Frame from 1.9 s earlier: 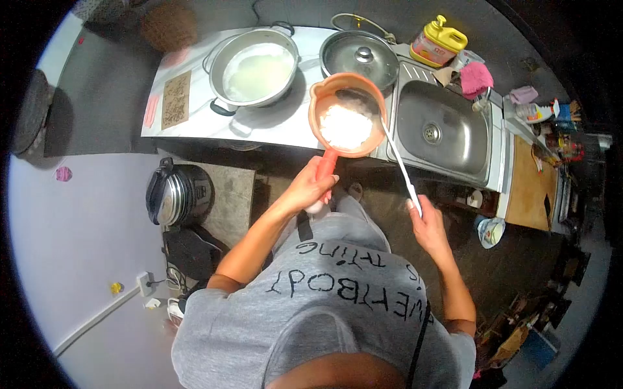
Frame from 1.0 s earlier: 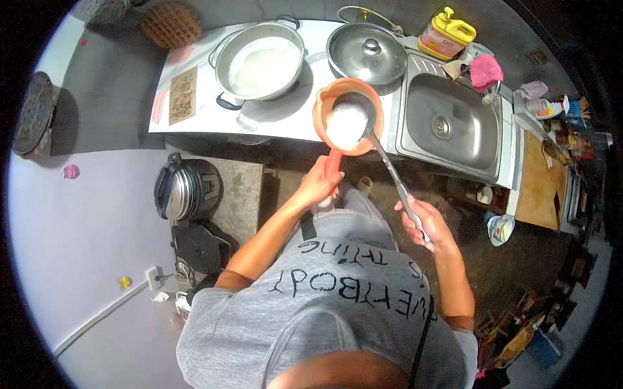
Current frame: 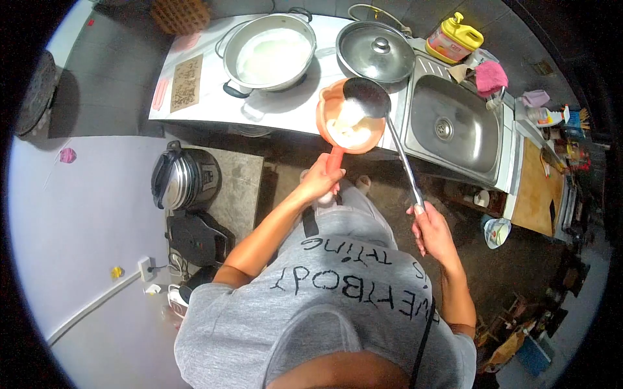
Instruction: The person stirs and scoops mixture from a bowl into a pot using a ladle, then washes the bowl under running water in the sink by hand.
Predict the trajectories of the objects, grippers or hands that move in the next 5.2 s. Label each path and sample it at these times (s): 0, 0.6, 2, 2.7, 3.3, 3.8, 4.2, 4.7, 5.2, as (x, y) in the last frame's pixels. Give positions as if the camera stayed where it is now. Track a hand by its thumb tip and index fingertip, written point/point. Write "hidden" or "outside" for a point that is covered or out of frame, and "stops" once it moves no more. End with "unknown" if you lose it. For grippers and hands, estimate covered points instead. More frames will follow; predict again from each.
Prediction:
orange plastic scoop bowl with handle: (350, 119) (348, 115) (348, 116) (348, 110) (339, 109) (339, 105) (339, 108) (342, 105) (346, 102)
long metal ladle: (398, 145) (378, 157) (379, 157) (391, 135) (391, 132) (392, 138) (383, 146) (402, 141) (392, 152)
left hand: (345, 171)/(338, 164) (344, 164)/(336, 158) (324, 165)/(321, 158) (337, 165)/(333, 156) (331, 164)/(328, 156) (333, 163)/(330, 154) (330, 168)/(328, 158) (334, 169)/(331, 159) (336, 167)/(330, 157)
right hand: (417, 207)/(409, 215) (405, 184)/(392, 197) (417, 187)/(410, 205) (411, 188)/(419, 188) (418, 188)/(410, 199) (409, 190)/(415, 185) (426, 192)/(431, 175) (419, 197)/(421, 193) (413, 214)/(411, 213)

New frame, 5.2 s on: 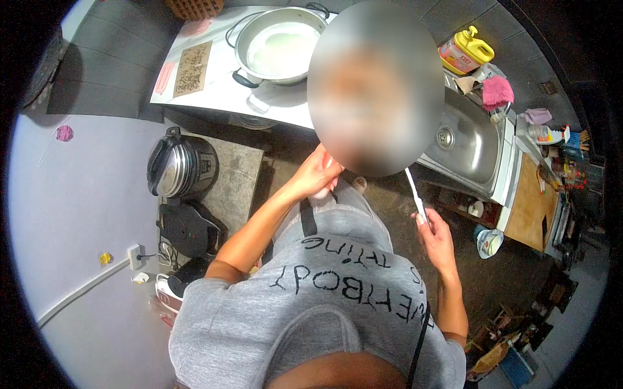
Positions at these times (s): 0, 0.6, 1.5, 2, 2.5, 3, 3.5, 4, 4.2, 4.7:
long metal ladle: (401, 156) (388, 161) (391, 159) (390, 159) (390, 158) (391, 158) (390, 158) (387, 160) (387, 160) (411, 150)
right hand: (418, 218)/(414, 217) (414, 229)/(406, 230) (422, 227)/(411, 232) (423, 226)/(413, 233) (424, 224)/(412, 232) (425, 224)/(413, 232) (425, 223)/(412, 232) (425, 224)/(411, 232) (425, 224)/(413, 231) (427, 207)/(422, 211)

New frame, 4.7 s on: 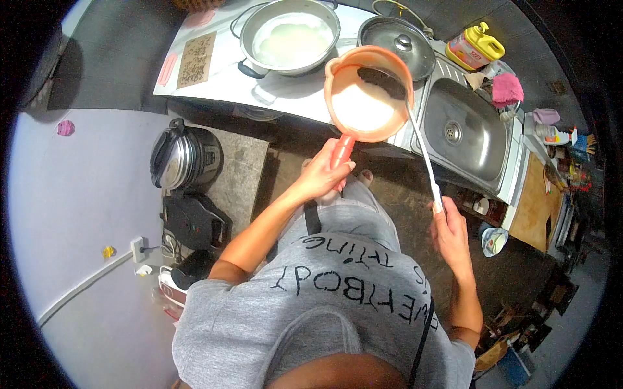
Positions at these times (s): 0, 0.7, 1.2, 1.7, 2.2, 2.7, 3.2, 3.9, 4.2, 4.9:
orange plastic scoop bowl with handle: (369, 96) (362, 104) (362, 105) (340, 110) (280, 121) (225, 126) (214, 116) (212, 100) (250, 67) (412, 94)
long metal ladle: (422, 146) (419, 151) (408, 145) (377, 137) (303, 154) (249, 159) (236, 148) (236, 134) (278, 108) (462, 141)
left hand: (355, 165)/(349, 152) (349, 166)/(344, 157) (352, 167)/(346, 157) (357, 163)/(350, 163) (323, 162)/(314, 159) (274, 169)/(261, 162) (259, 158)/(247, 150) (261, 146)/(247, 136) (309, 126)/(284, 117) (419, 156)/(405, 144)
right hand: (436, 205)/(431, 209) (448, 207)/(428, 218) (422, 202)/(426, 199) (398, 196)/(401, 193) (341, 174)/(349, 179) (322, 74)/(317, 78) (318, 69)/(316, 73) (324, 86)/(322, 96) (321, 174)/(330, 147) (491, 172)/(478, 184)

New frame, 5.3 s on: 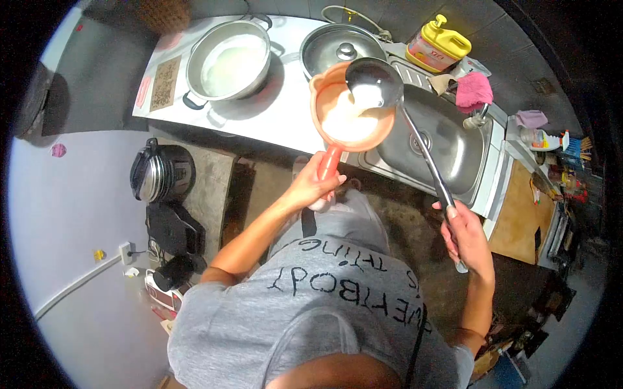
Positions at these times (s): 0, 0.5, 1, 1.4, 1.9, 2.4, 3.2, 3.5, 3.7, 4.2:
orange plastic scoop bowl with handle: (352, 109) (349, 83) (335, 82) (320, 90) (314, 92) stops
long metal ladle: (423, 149) (419, 125) (398, 133) (363, 139) (393, 125) (393, 130) (378, 132) (371, 135) (381, 135) (393, 130)
left hand: (344, 177)/(335, 162) (322, 155)/(320, 137) (304, 151)/(304, 134) (290, 157)/(294, 140) (287, 161)/(289, 146) (283, 166)/(290, 147) (284, 172)/(291, 149) (283, 172)/(288, 151) stops
right hand: (450, 207)/(434, 210) (440, 198)/(445, 187) (424, 197)/(423, 192) (407, 196)/(387, 207) (417, 211)/(412, 203) (414, 212)/(417, 200) (401, 210)/(402, 202) (398, 214)/(395, 207) (405, 215)/(405, 205) (414, 218)/(415, 203)

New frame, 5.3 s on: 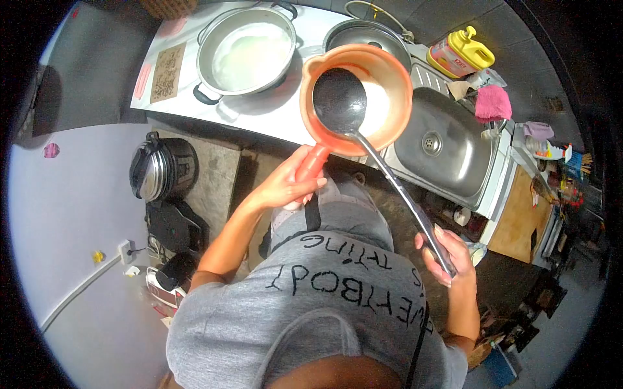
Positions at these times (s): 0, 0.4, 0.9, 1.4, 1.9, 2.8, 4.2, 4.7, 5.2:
orange plastic scoop bowl with handle: (355, 102) (354, 103) (357, 105) (359, 105) (361, 102) (378, 110) (339, 135) (340, 121) (345, 122)
long metal ladle: (384, 166) (391, 167) (393, 169) (395, 170) (398, 169) (457, 172) (377, 178) (407, 153) (392, 169)
left hand: (325, 184)/(325, 157) (324, 184)/(324, 158) (326, 184)/(326, 161) (329, 183)/(327, 162) (331, 177)/(329, 155) (349, 183)/(348, 158) (317, 190)/(316, 176) (323, 182)/(320, 169) (326, 182)/(322, 168)
right hand: (441, 223)/(418, 247) (441, 222)/(422, 245) (440, 227)/(421, 247) (441, 228)/(422, 247) (445, 230)/(424, 250) (472, 251)/(454, 261) (420, 218)/(404, 227) (432, 217)/(434, 201) (419, 216)/(406, 220)

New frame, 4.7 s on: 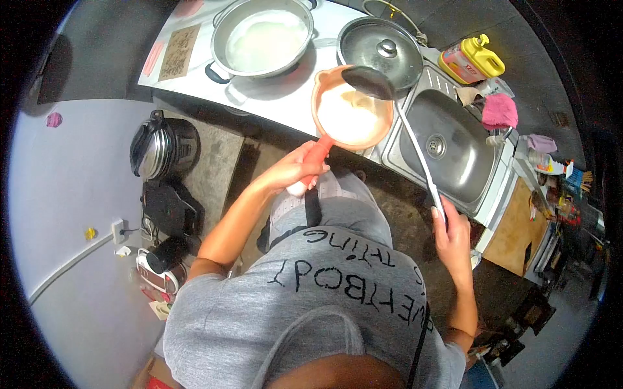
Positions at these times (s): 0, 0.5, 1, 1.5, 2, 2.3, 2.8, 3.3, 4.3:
orange plastic scoop bowl with handle: (352, 109) (356, 111) (358, 101) (300, 78) (253, 66) (290, 89) (321, 120) (308, 109) (331, 107)
long metal ladle: (417, 146) (400, 161) (413, 138) (360, 122) (318, 79) (332, 108) (361, 141) (349, 128) (363, 136)
left hand: (330, 168)/(327, 155) (333, 169)/(329, 155) (333, 163)/(332, 147) (290, 153)/(285, 136) (253, 140)/(249, 127) (276, 165)/(277, 150) (317, 185)/(315, 174) (292, 176)/(291, 163) (306, 168)/(306, 155)
right hand: (437, 211)/(439, 196) (423, 209)/(409, 214) (440, 217)/(441, 204) (401, 183)/(388, 186) (372, 167)/(380, 152) (394, 186)/(404, 160) (416, 199)/(418, 178) (407, 197)/(410, 172) (397, 212)/(406, 194)

